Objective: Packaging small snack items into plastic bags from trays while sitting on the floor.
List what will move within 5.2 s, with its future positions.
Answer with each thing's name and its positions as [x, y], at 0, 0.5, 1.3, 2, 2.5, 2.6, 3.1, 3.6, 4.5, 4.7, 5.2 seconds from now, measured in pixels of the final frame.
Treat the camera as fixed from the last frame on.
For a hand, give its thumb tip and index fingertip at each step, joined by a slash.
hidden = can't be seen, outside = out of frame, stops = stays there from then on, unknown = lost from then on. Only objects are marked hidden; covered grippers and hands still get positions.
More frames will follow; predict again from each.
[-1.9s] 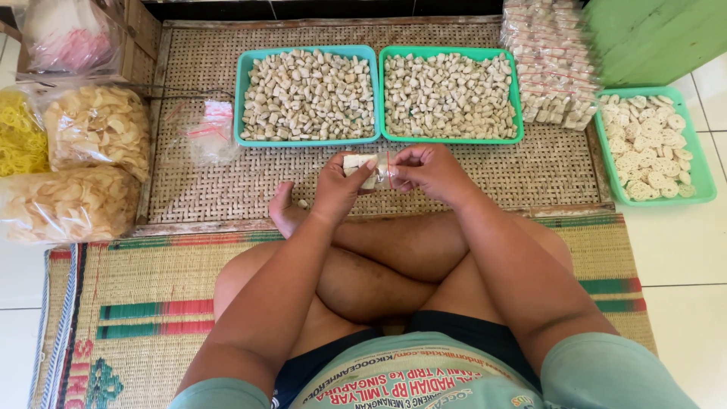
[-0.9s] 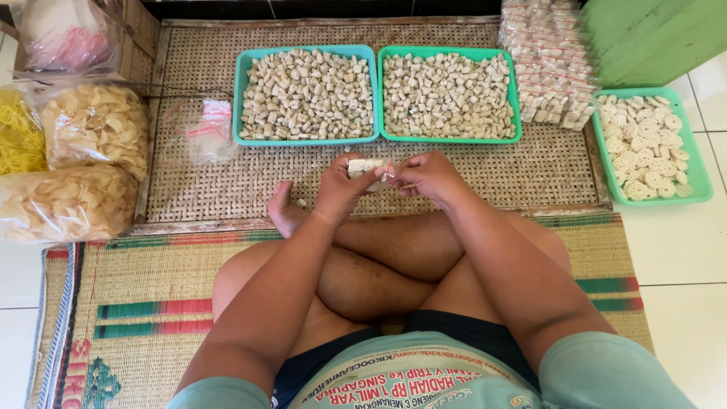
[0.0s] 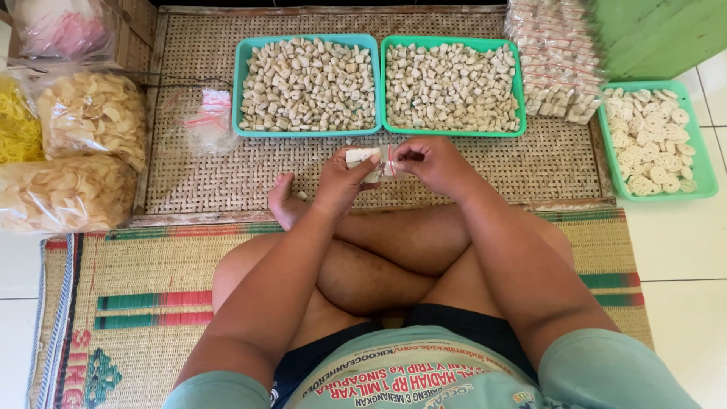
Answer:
small zip bag filled with snacks: [369, 162] [371, 168] [369, 169] [365, 164] [307, 132] [291, 126] [265, 123] [280, 119] [354, 157] [358, 159] [363, 161]
left hand: [378, 154]/[367, 154] [381, 155]/[372, 156] [378, 156]/[373, 156] [373, 149]/[369, 151] [306, 122]/[302, 122] [287, 118]/[285, 119] [253, 116]/[257, 120] [272, 110]/[272, 115] [357, 145]/[352, 142] [365, 149]/[360, 145] [367, 147]/[364, 145]
right hand: [393, 165]/[391, 159] [395, 169]/[393, 168] [394, 176]/[384, 161] [399, 167]/[389, 152] [408, 101]/[406, 95] [392, 106]/[388, 98] [354, 74]/[351, 68] [329, 85]/[328, 78] [379, 152]/[383, 140] [380, 155]/[383, 145] [379, 149]/[382, 139]

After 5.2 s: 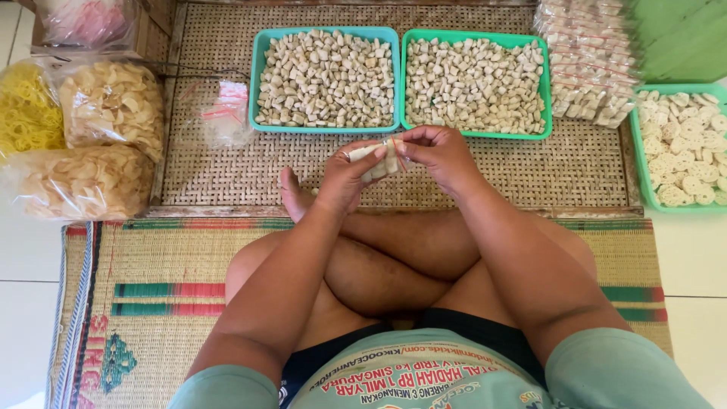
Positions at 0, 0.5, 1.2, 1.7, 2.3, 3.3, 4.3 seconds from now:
small zip bag filled with snacks: [379, 160] [382, 181] [383, 188] [384, 192] [368, 174] [368, 156] [380, 178]
left hand: [384, 146]/[381, 143] [386, 158]/[384, 155] [388, 162]/[387, 164] [392, 170]/[392, 169] [369, 159]/[368, 161] [362, 137]/[365, 140] [377, 160]/[381, 159]
right hand: [396, 149]/[400, 138] [396, 168]/[396, 158] [402, 177]/[397, 172] [393, 176]/[396, 176] [403, 136]/[403, 133] [383, 108]/[381, 112] [392, 159]/[391, 154]

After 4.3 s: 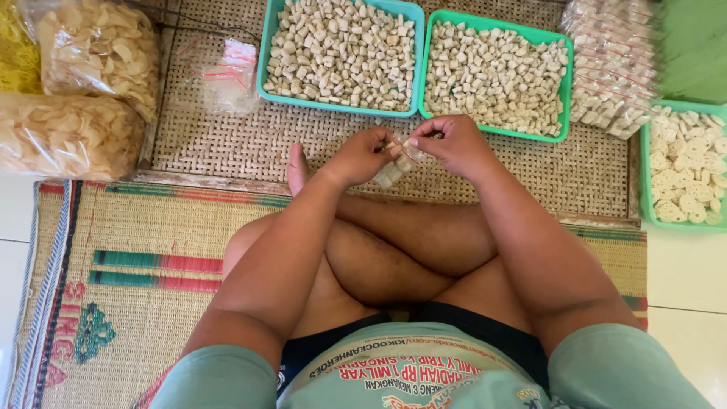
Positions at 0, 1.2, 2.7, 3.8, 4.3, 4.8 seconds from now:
right hand: [414, 148]/[413, 142] [409, 152]/[411, 149] [416, 156]/[411, 156] [413, 160]/[409, 159] [409, 152]/[407, 144] [412, 145]/[412, 140]

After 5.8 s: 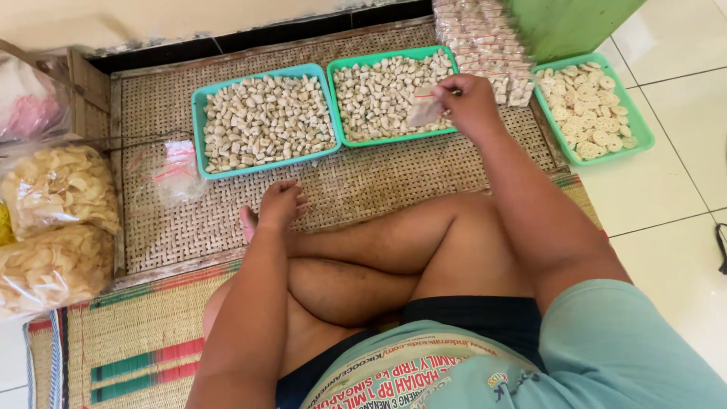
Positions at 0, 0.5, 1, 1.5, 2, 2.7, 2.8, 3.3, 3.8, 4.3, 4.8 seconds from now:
small zip bag filled with snacks: [427, 108] [533, 122] [522, 98] stops
clear zip bag with red seal line: hidden hidden hidden hidden hidden hidden hidden hidden hidden [196, 178] [177, 178]
left hand: [298, 185]/[298, 183] [293, 189]/[282, 192] [285, 192]/[273, 196] [298, 190]/[285, 190] [333, 203]/[330, 199] [187, 213]/[189, 215] [192, 211]/[194, 209] [200, 177]/[181, 181] [188, 174]/[188, 180] [187, 171]/[176, 169] [165, 176]/[160, 177]
right hand: [435, 90]/[434, 91] [549, 109]/[551, 111] [533, 85]/[532, 85] [553, 84]/[558, 78] [395, 167]/[388, 145] [360, 220]/[355, 215] stops

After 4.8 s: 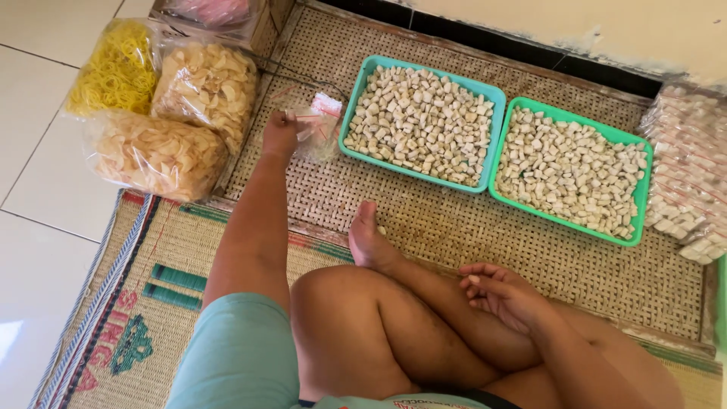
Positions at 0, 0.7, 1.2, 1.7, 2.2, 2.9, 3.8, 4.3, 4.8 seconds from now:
clear zip bag with red seal line: [309, 132] [416, 205] [496, 283] [492, 294] [473, 293] [490, 290] [476, 232] [477, 227] [490, 244]
small pale snack piece: hidden hidden hidden hidden hidden hidden hidden [535, 163] [504, 247]
left hand: [300, 124]/[295, 122] [422, 191]/[417, 190] [494, 278]/[485, 265] [496, 278]/[491, 280] [488, 269]/[478, 275] [484, 310]/[493, 274] [480, 250]/[474, 224] [480, 244]/[471, 218] [492, 250]/[481, 230]
right hand: [473, 279]/[461, 271] [495, 259]/[493, 247] [518, 296]/[517, 283] [512, 305]/[507, 296] [500, 303]/[489, 279] [503, 300]/[490, 271] [536, 174]/[536, 169] [539, 170]/[534, 163] [510, 250]/[511, 239]

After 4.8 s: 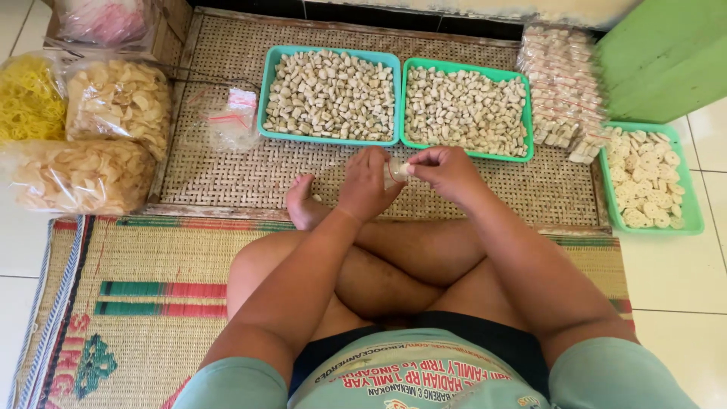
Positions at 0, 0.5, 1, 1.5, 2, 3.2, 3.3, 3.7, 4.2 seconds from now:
clear zip bag with red seal line: [395, 172] [393, 176] [394, 173] [388, 175] [388, 177] [365, 144] [366, 141] [375, 141] [374, 144]
small pale snack piece: [404, 169] [398, 181] [405, 171] [392, 168] [381, 166] [337, 137] [338, 135] [350, 133] [349, 135]
left hand: [402, 180]/[386, 163] [401, 184]/[374, 156] [402, 179]/[401, 178] [398, 174]/[393, 173] [391, 168]/[394, 172] [340, 136]/[353, 143] [342, 134]/[356, 140] [352, 131]/[367, 137] [353, 132]/[367, 140]
right hand: [409, 170]/[409, 162] [409, 181]/[410, 176] [414, 171]/[417, 165] [407, 179]/[406, 171] [406, 183]/[393, 177] [469, 112]/[467, 104] [468, 117]/[465, 112] [446, 121]/[449, 115] [445, 124]/[451, 116]

